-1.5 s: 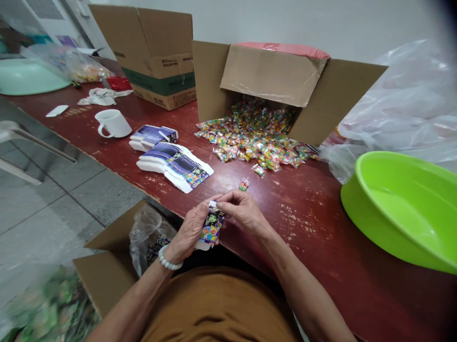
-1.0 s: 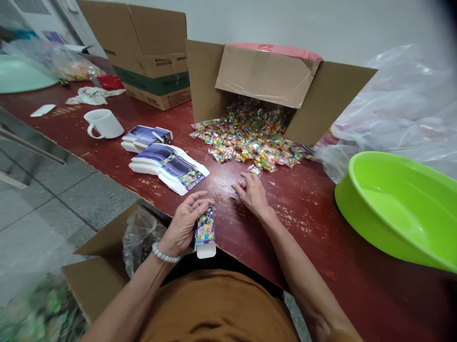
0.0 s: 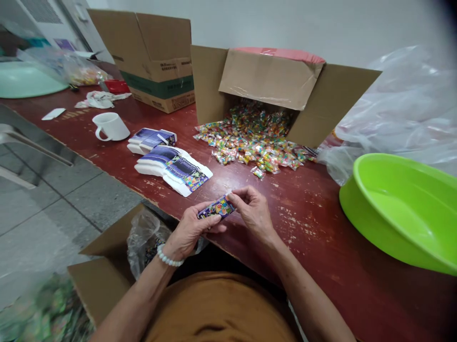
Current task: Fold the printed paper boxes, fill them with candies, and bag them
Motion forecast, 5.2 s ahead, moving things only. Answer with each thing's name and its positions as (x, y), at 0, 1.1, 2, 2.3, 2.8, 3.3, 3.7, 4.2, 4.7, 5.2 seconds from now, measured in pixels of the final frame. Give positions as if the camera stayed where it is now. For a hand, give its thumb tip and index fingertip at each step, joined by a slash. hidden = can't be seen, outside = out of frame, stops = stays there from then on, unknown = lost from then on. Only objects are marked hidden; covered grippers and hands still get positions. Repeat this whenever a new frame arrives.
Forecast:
purple printed candy box: (216, 209) (217, 223) (212, 222) (210, 221) (170, 235) hidden hidden hidden hidden hidden
purple printed candy box: (187, 174) (187, 174) (187, 174) (187, 174) (187, 174) (188, 174) (188, 176) (194, 223) (201, 215) (209, 214)
left hand: (222, 218)/(222, 204) (217, 196)/(234, 203) (214, 196)/(228, 198) (212, 198)/(223, 204) (173, 223)/(176, 212) (183, 195)/(177, 182) (189, 192)/(182, 178) (194, 232)/(215, 229) (218, 217)/(216, 217) (211, 209)/(205, 196)
right hand: (230, 195)/(232, 197) (223, 207)/(219, 208) (217, 209)/(219, 211) (208, 245)/(211, 203) (180, 244)/(183, 208) (197, 182)/(210, 170) (204, 174)/(211, 173) (203, 194)/(203, 195) (209, 204)/(207, 208) (214, 201)/(215, 198)

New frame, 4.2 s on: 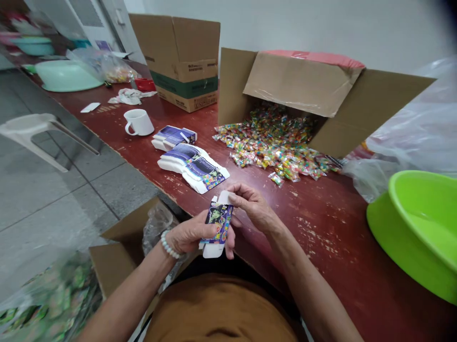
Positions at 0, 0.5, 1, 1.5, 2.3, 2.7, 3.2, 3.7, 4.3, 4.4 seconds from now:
purple printed candy box: (217, 224) (222, 216) (230, 216) (227, 227) (222, 224) (229, 208) (216, 212) (218, 209) (237, 237) (239, 236)
small clear packet of colorful candy: (276, 179) (276, 179) (276, 179) (276, 179) (276, 179) (273, 177) (264, 189) (263, 195) (239, 215) (240, 214)
left hand: (220, 234)/(237, 232) (240, 220)/(236, 220) (233, 212)/(227, 198) (231, 209)/(224, 202) (222, 197)/(237, 205) (238, 201)/(232, 193) (221, 203)/(215, 193) (220, 214)/(218, 200) (244, 238)/(244, 223) (246, 239)/(246, 225)
right hand: (229, 196)/(227, 196) (232, 207)/(228, 210) (236, 204)/(236, 200) (233, 205)/(234, 206) (229, 209)/(225, 210) (264, 180)/(262, 175) (268, 191)/(268, 190) (262, 197)/(263, 191) (241, 215)/(238, 208) (241, 215)/(235, 207)

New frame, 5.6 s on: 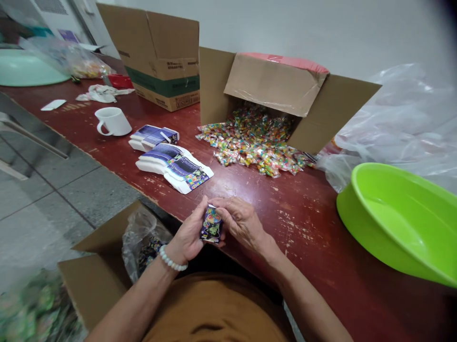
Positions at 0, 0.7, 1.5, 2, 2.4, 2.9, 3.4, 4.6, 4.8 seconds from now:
purple printed candy box: (211, 223) (212, 224) (163, 234) hidden hidden hidden hidden hidden hidden
purple printed candy box: hidden hidden hidden (190, 173) (190, 172) (173, 206) (194, 201) (199, 211) (197, 209)
left hand: (210, 199)/(227, 206) (212, 200)/(226, 206) (167, 212)/(169, 204) (186, 188)/(180, 172) (191, 187)/(183, 172) (189, 185)/(189, 173) (190, 185)/(193, 177) (202, 194)/(215, 203) (194, 199)/(211, 204)
right hand: (219, 209)/(210, 209) (214, 207)/(214, 208) (167, 251)/(170, 205) (206, 179)/(215, 170) (209, 173)/(212, 173) (197, 197)/(202, 188) (201, 195)/(202, 195) (238, 203)/(242, 203) (240, 202)/(241, 197)

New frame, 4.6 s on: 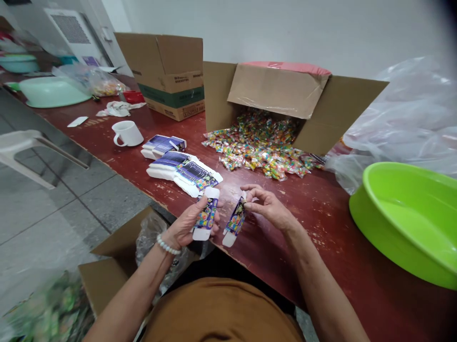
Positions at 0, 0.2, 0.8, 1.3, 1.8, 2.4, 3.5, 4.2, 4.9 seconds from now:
purple printed candy box: (206, 215) (204, 212) (215, 217) (219, 234) (221, 232) (218, 227) (225, 234) (223, 230) (214, 206)
purple printed candy box: (236, 219) (243, 224) (246, 232) stops
left hand: (208, 198)/(221, 207) (201, 202)/(218, 207) (218, 224)/(237, 216) (234, 235)/(237, 241) (231, 217)/(241, 235) (235, 227)/(235, 232) (230, 217)/(224, 216) (223, 201)/(236, 199) (223, 197)/(216, 192)
right hand: (243, 206)/(248, 207) (246, 205)/(247, 200) (221, 215)/(220, 209) (229, 220)/(234, 219) (232, 217)/(236, 218) (230, 217)/(235, 210) (231, 213)/(233, 207) (230, 206)/(234, 211) (269, 180)/(269, 176)

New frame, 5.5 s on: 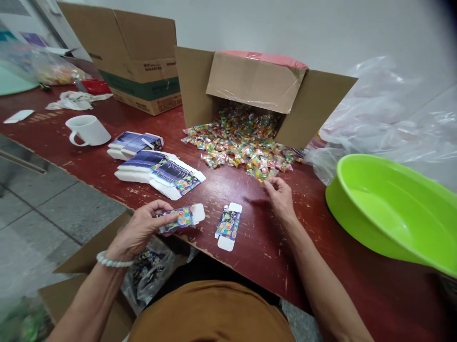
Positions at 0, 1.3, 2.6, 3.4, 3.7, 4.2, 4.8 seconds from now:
purple printed candy box: (180, 219) (208, 244) (119, 254) hidden hidden hidden hidden
purple printed candy box: (228, 225) (228, 225) (229, 229) (204, 253) (204, 257) (208, 232) (211, 251)
left hand: (183, 215)/(175, 212) (213, 220)/(222, 221) (116, 231)/(126, 225) (206, 250)/(229, 246) (209, 268)/(226, 257) (222, 240)/(220, 226) (212, 233)/(211, 225)
right hand: (264, 182)/(262, 185) (217, 226)/(216, 213) (228, 221)/(233, 203) (217, 219)/(220, 212) (216, 232)/(214, 213) (216, 226)/(217, 223) (219, 223)/(223, 220)

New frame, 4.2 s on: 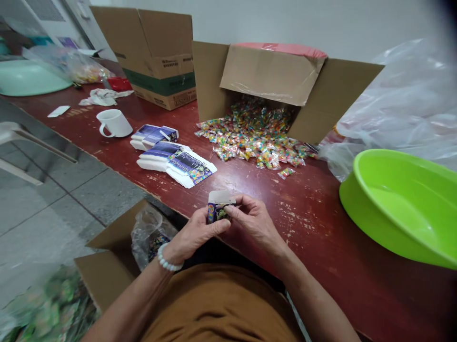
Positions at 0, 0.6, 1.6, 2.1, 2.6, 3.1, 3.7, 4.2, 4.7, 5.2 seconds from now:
purple printed candy box: (219, 211) (221, 227) (217, 225) (212, 204) (202, 197) (219, 225) (212, 224) (213, 224) (212, 223) (139, 232)
small clear packet of colorful candy: (286, 173) (286, 173) (286, 173) (282, 168) (252, 185) (223, 199) hidden hidden hidden hidden
left hand: (231, 221)/(229, 210) (222, 214)/(221, 208) (217, 202)/(230, 201) (208, 182)/(215, 185) (204, 187)/(196, 181) (224, 226)/(225, 212) (216, 200)/(226, 206) (209, 195)/(229, 199) (215, 197)/(227, 197) (136, 209)/(139, 203)
right hand: (226, 208)/(226, 206) (229, 205)/(232, 204) (226, 208)/(226, 212) (278, 171)/(280, 165) (252, 184)/(255, 184) (228, 199)/(228, 200) (221, 208)/(218, 200) (221, 208)/(219, 210) (211, 229)/(213, 212) (221, 194)/(225, 181)

